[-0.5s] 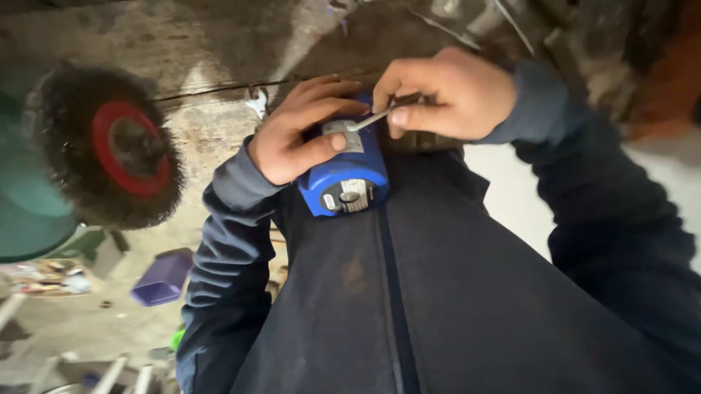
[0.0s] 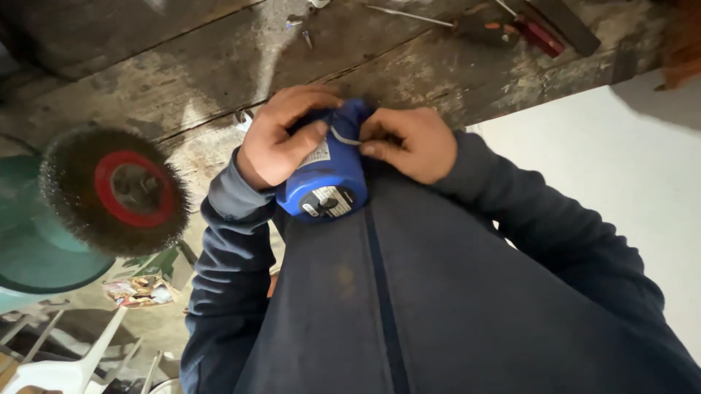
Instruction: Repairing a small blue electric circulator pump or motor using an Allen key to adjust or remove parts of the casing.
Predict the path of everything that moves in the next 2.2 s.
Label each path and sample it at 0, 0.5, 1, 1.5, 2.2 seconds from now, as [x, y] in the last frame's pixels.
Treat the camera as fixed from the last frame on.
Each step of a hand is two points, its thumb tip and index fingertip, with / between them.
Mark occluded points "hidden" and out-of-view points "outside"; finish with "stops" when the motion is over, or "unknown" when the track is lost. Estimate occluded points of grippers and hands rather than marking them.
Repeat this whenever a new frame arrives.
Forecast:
blue circulator pump: [325, 162] [323, 164] [323, 165] [328, 188] [317, 160]
metal Allen key: [357, 142] [355, 137] [347, 125] [349, 131] [352, 137]
left hand: [325, 133]/[334, 109] [313, 131]/[336, 113] [307, 127]/[329, 100] [269, 96]/[275, 60] [278, 106]/[289, 74]
right hand: [366, 151]/[366, 136] [366, 146]/[368, 132] [360, 114]/[360, 107] [203, 102]/[196, 88] [365, 145]/[359, 134]

